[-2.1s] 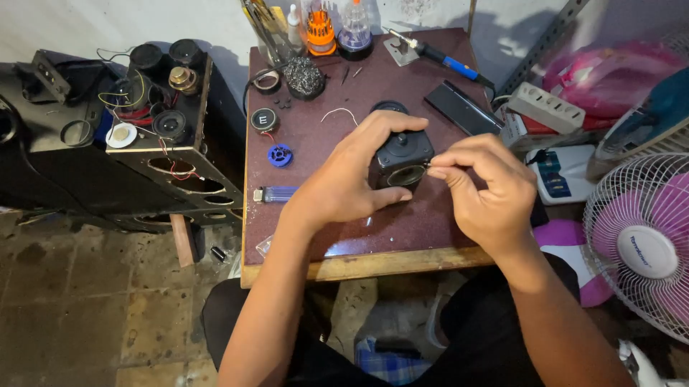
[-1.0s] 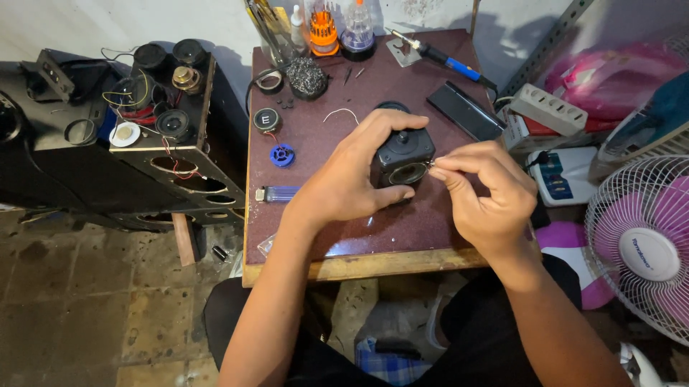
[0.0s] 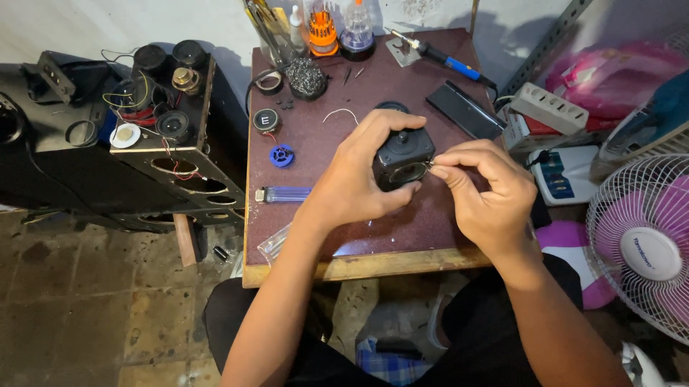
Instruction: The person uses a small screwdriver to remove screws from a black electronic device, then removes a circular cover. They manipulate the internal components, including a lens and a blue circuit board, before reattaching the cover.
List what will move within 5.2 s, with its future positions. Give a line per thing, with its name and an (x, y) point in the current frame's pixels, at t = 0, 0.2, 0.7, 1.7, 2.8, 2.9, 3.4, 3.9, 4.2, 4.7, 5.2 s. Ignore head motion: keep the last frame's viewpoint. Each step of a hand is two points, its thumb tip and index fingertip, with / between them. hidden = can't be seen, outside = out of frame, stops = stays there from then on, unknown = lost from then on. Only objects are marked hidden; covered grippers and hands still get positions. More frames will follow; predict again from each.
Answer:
small black speaker box: (405, 158) (405, 157) (404, 156) (401, 157) (401, 153) (401, 154) (402, 153) (401, 151) (398, 151) (389, 162) (392, 164)
small red screwdriver: (433, 164) (434, 163) (445, 174) (434, 166) (402, 174) (401, 173) (418, 180) (437, 187) (435, 180) (436, 177) (447, 180)
left hand: (414, 188)/(422, 124) (416, 186)/(422, 125) (415, 185)/(422, 122) (409, 191)/(417, 121) (401, 186)/(418, 121) (401, 186)/(416, 121) (404, 188)/(419, 120) (405, 188)/(417, 121) (407, 183)/(415, 125) (392, 189)/(416, 121) (385, 191)/(421, 115)
right hand: (433, 157)/(438, 162) (435, 155)/(438, 160) (438, 153)/(440, 156) (433, 155)/(438, 158) (404, 170)/(403, 177) (406, 169)/(405, 177) (399, 163)/(398, 173) (396, 159)/(394, 168) (394, 160)/(391, 160) (408, 154)/(398, 167) (408, 164)/(405, 171)

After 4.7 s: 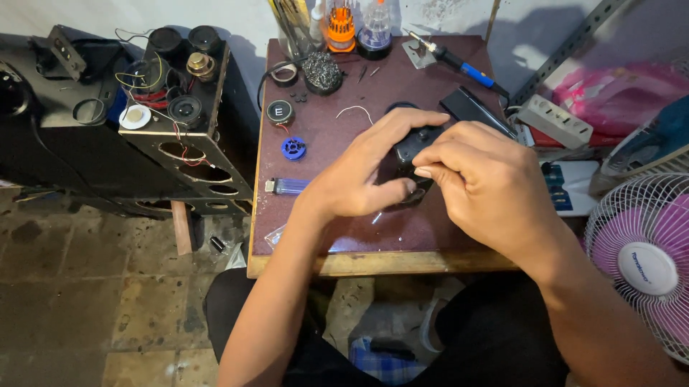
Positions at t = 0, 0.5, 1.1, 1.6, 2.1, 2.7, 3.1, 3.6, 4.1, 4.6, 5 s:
small black speaker box: (411, 159) (414, 161) (425, 164) (421, 159) (417, 137) (399, 134) stops
small red screwdriver: (459, 177) (469, 181) (475, 188) (473, 188) (463, 176) (465, 178) (455, 170) (451, 169) (450, 168) (439, 148) (439, 146)
round black speaker driver with metal rim: hidden hidden (426, 182) (422, 177) (420, 152) (400, 148) stops
left hand: (412, 186)/(441, 120) (404, 189)/(447, 115) (428, 199)/(455, 122) (424, 208)/(447, 108) (419, 180)/(439, 91) (404, 179)/(411, 85) (413, 164)/(391, 95) (411, 163)/(401, 117) (409, 164)/(400, 118) (409, 163)/(401, 118) (416, 159)/(399, 118)
right hand: (432, 153)/(421, 165) (430, 163)/(428, 169) (455, 181)/(467, 179) (458, 182)/(463, 181) (463, 175)/(475, 179) (445, 160)/(451, 157) (430, 145)/(439, 143) (428, 144)/(434, 146) (427, 144)/(430, 145) (433, 135)/(432, 140) (430, 133)/(431, 139)

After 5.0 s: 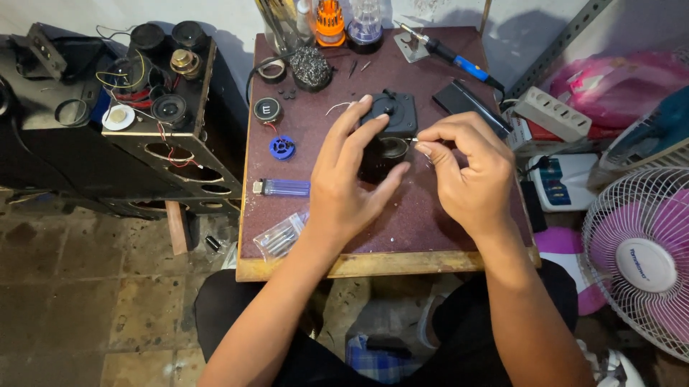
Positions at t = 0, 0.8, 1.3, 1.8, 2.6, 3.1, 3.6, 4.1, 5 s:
small red screwdriver: (428, 145) (426, 144) (431, 143) (444, 166) hidden hidden hidden hidden hidden
left hand: (406, 159)/(385, 116) (404, 150)/(387, 120) (405, 148)/(387, 119) (403, 148)/(386, 118) (404, 150)/(385, 119) (393, 164)/(385, 121) (382, 176)/(386, 121) (382, 178)/(387, 122) (369, 155)/(383, 114)
right hand: (419, 132)/(421, 137) (421, 132)/(421, 137) (419, 132)/(420, 138) (437, 155)/(440, 154) (418, 158)/(415, 148) (414, 159)/(412, 149) (408, 159)/(411, 152) (412, 155)/(415, 151) (416, 150)/(418, 149)

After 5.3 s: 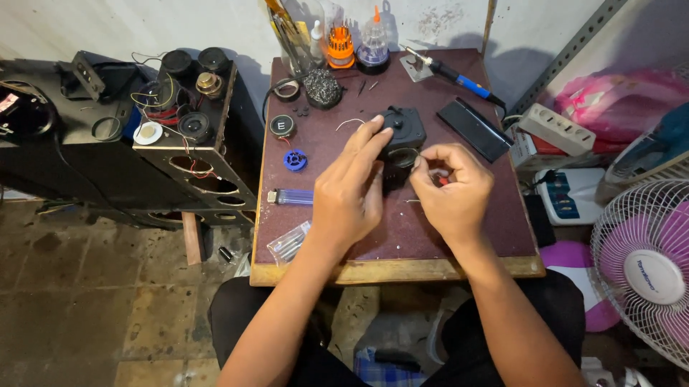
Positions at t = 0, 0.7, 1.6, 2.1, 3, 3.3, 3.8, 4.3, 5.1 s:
left hand: (376, 159)/(392, 132) (379, 159)/(379, 130) (374, 173)/(376, 173) (383, 177)/(384, 173) (382, 173)/(382, 165) (384, 171)/(387, 164) (381, 170)/(384, 166) (383, 172)/(386, 167) (371, 163)/(352, 136)

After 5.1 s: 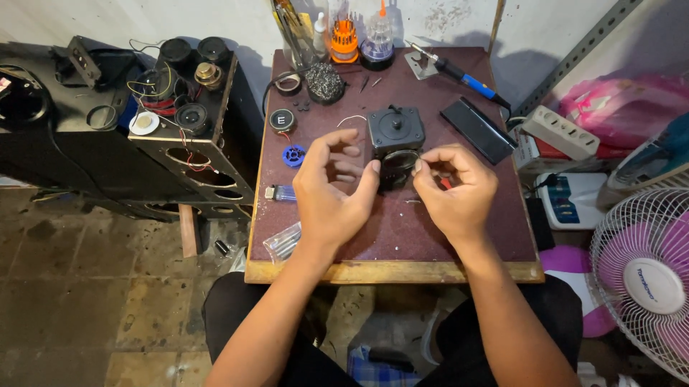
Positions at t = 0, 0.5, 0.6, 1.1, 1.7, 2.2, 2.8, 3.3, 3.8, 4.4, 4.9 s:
left hand: (372, 162)/(354, 134) (391, 176)/(367, 117) (392, 176)/(368, 118) (392, 175)/(370, 118) (381, 168)/(382, 165) stops
right hand: (423, 162)/(425, 162) (422, 159)/(425, 160) (422, 160)/(425, 160) (423, 161)/(426, 162) (422, 159)/(425, 162) (422, 159)/(425, 163) (422, 160)/(425, 163) (424, 160)/(425, 163) (421, 162)/(423, 162) (419, 164)/(424, 159) (403, 169)/(425, 158)

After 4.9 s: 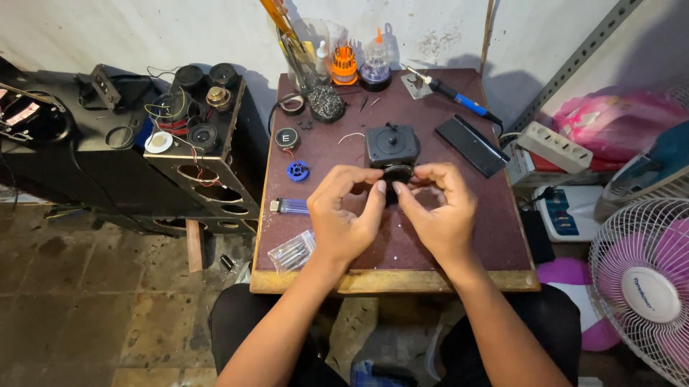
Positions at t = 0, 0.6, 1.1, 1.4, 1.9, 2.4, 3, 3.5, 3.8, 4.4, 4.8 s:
small black speaker box: (392, 159) (392, 159) (392, 159) (392, 159) (392, 159) (390, 156) (389, 179) (417, 229) (419, 235) (417, 240) (415, 230)
round black speaker driver with metal rim: (397, 174) (398, 174) (398, 177) (397, 176) (397, 175) (399, 170) (395, 170) (400, 205) (399, 212) (395, 221) (392, 221)
left hand: (379, 179)/(382, 175) (379, 179)/(382, 174) (380, 179)/(382, 176) (380, 180)/(380, 176) (374, 177)/(374, 169) (387, 163)/(369, 122) (373, 166)/(348, 150) (375, 205)/(353, 196) (378, 217)/(358, 206) (395, 264)/(372, 188) (393, 263)/(368, 208)
right hand: (399, 182)/(419, 171) (398, 182)/(418, 173) (386, 184)/(417, 169) (385, 180)/(417, 169) (383, 177)/(418, 169) (384, 174)/(416, 161) (389, 189)/(408, 153) (403, 225)/(406, 189) (404, 233)/(404, 202) (400, 245)/(398, 208) (398, 241)/(393, 207)

